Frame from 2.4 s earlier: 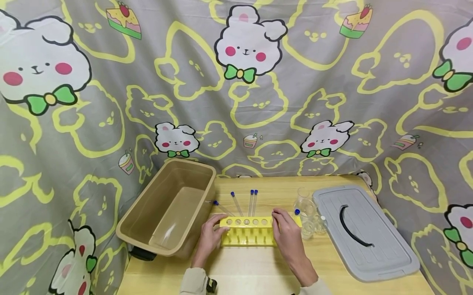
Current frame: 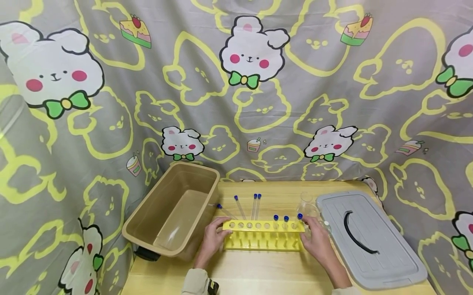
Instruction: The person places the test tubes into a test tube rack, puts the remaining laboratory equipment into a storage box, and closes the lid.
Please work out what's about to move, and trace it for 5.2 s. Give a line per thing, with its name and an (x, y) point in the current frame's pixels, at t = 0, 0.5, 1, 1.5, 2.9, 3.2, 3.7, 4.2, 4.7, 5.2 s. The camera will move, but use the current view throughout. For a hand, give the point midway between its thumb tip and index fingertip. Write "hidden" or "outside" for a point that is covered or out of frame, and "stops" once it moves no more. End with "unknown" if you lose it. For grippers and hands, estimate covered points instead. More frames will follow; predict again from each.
clear test tube with blue cap: (227, 212) (227, 212) (227, 212) hidden hidden (229, 215) (233, 201) (236, 198) (245, 196) (254, 204)
left hand: (231, 227) (233, 227) (226, 214) (228, 213) (228, 211) (227, 208) (227, 194) (237, 193) (247, 189) (256, 198)

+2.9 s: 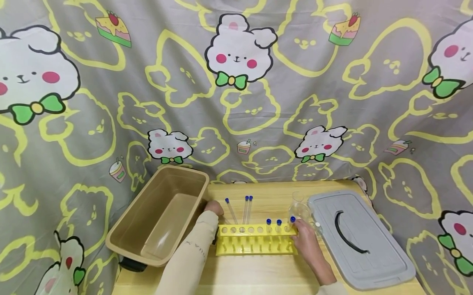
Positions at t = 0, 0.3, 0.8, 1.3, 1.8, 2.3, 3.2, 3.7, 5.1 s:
clear test tube with blue cap: hidden (220, 218) (223, 205) (226, 202) (235, 200) (244, 208) (259, 220) (259, 226) (260, 232)
left hand: (219, 214) (219, 211) (218, 197) (227, 196) (237, 192) (247, 201) (262, 215) (263, 222) (263, 228)

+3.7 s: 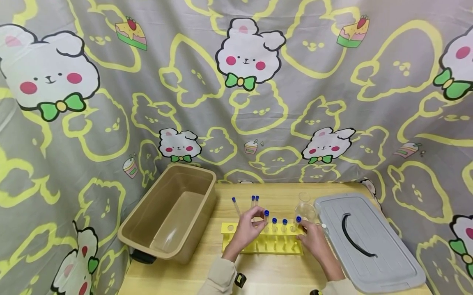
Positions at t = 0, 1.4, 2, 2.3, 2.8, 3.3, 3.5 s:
left hand: (269, 221) (269, 227) (268, 228) (267, 228) (256, 219) (246, 203) (247, 201)

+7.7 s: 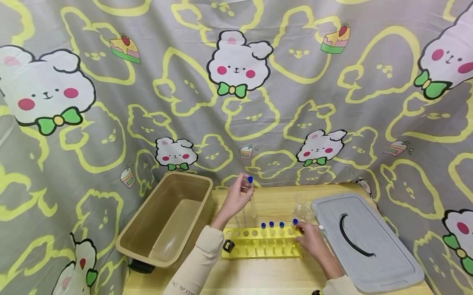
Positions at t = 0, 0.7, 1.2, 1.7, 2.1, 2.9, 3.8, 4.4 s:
clear test tube with blue cap: (251, 200) (249, 215) (251, 221) (251, 225) (252, 230) (253, 233) stops
left hand: (253, 186) (251, 205) (253, 213) (253, 219) (254, 224) (255, 228) (255, 230) (253, 231)

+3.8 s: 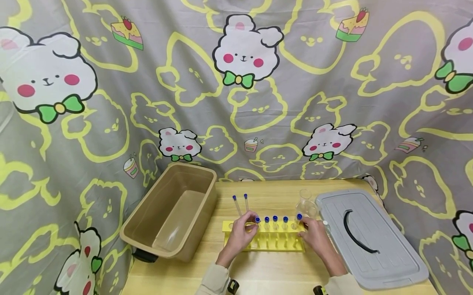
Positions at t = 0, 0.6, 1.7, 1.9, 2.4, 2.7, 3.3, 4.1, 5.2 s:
left hand: (259, 225) (257, 226) (253, 198) (253, 196) (247, 199) (244, 199) (249, 203) (247, 202) (247, 187)

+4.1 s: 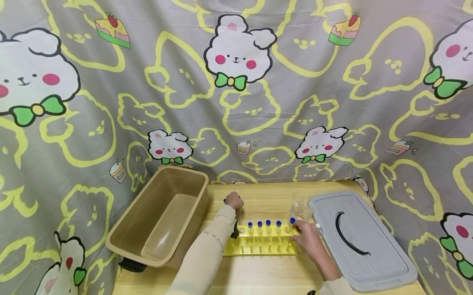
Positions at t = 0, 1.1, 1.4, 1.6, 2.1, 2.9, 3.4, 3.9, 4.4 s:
clear test tube with blue cap: (240, 212) (241, 202) (239, 204) (237, 207) (236, 216) (237, 226) (239, 230) (238, 232) (238, 234)
left hand: (240, 205) (240, 190) (239, 190) (238, 192) (238, 203) (240, 216) (241, 222) (241, 224) (241, 226)

